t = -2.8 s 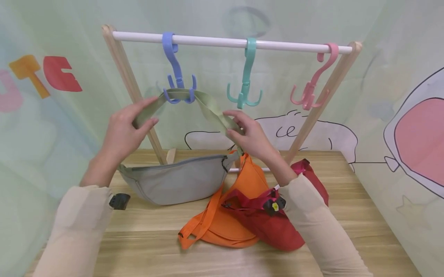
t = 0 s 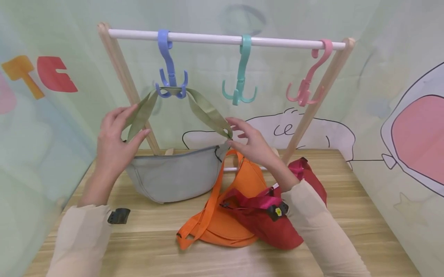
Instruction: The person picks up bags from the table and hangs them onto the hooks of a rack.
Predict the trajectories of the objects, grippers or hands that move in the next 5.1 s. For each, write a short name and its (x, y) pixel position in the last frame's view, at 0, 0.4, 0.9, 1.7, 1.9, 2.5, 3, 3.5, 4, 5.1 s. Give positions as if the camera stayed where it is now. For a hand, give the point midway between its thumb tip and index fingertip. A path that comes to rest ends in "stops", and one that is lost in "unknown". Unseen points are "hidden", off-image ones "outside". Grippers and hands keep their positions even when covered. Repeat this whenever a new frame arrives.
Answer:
left hand: (136, 120) (139, 126) (150, 136) (159, 150) (162, 152) (172, 163) (180, 176) (187, 187) (194, 197) (199, 215)
right hand: (219, 131) (220, 135) (221, 143) (221, 154) (220, 157) (220, 166) (217, 173) (216, 178) (214, 184) (205, 193)

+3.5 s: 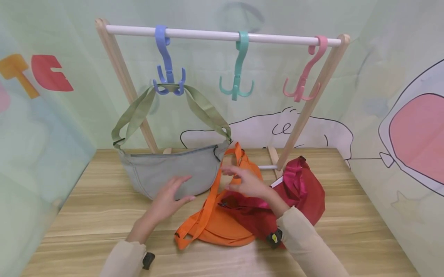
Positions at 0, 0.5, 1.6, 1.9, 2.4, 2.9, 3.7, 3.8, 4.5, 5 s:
left hand: (186, 186) (192, 197) (198, 214) (198, 216) (197, 217) (194, 216) (190, 213) (189, 212) (184, 211) (183, 211)
right hand: (215, 177) (212, 183) (204, 192) (202, 196) (201, 198) (200, 202) (197, 204) stops

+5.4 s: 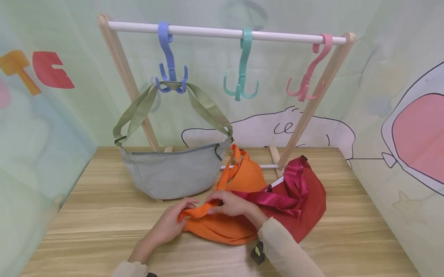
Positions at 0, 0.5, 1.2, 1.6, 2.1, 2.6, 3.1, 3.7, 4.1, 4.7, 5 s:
left hand: (184, 210) (184, 210) (182, 208) (185, 208) (188, 207) (188, 207) (186, 206) (183, 203) (181, 200) stops
right hand: (199, 207) (202, 209) (201, 209) (202, 207) (202, 202) (204, 199) (206, 197) (211, 194) (210, 190) (215, 187) (215, 186)

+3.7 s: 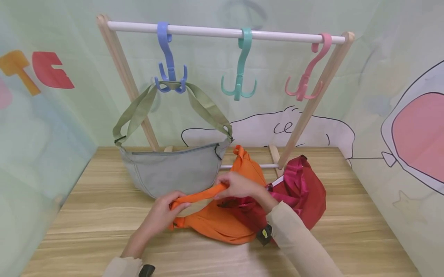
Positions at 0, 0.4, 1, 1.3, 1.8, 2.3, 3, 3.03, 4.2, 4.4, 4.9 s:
left hand: (182, 202) (180, 200) (179, 199) (179, 199) (179, 198) (178, 198) (179, 197) (178, 197) (176, 193) (176, 192) (172, 190)
right hand: (211, 193) (210, 190) (215, 187) (215, 186) (218, 186) (219, 185) (225, 182) (225, 182) (223, 178) (224, 180) (231, 177)

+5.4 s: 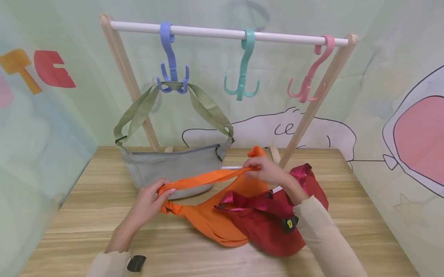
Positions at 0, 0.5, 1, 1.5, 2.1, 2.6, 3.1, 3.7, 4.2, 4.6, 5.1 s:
orange bag: (219, 215) (219, 214) (218, 212) (216, 209) (216, 207) (216, 204) (215, 201) (215, 197) (216, 192) (217, 187) (218, 184)
left hand: (167, 189) (167, 182) (168, 178) (167, 169) (171, 162) (174, 157) (175, 151) (177, 145) (178, 138) (177, 137) (176, 132)
right hand: (236, 173) (236, 164) (237, 156) (238, 145) (240, 139) (243, 136) (245, 133) (247, 129) (249, 126) (251, 122) (253, 119)

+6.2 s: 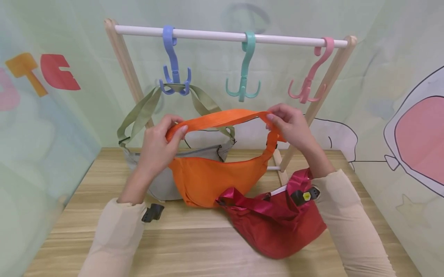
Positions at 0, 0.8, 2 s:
orange bag: (219, 178) (222, 173) (228, 166)
left hand: (178, 127) (182, 123) (192, 115)
right hand: (257, 116) (263, 109) (270, 97)

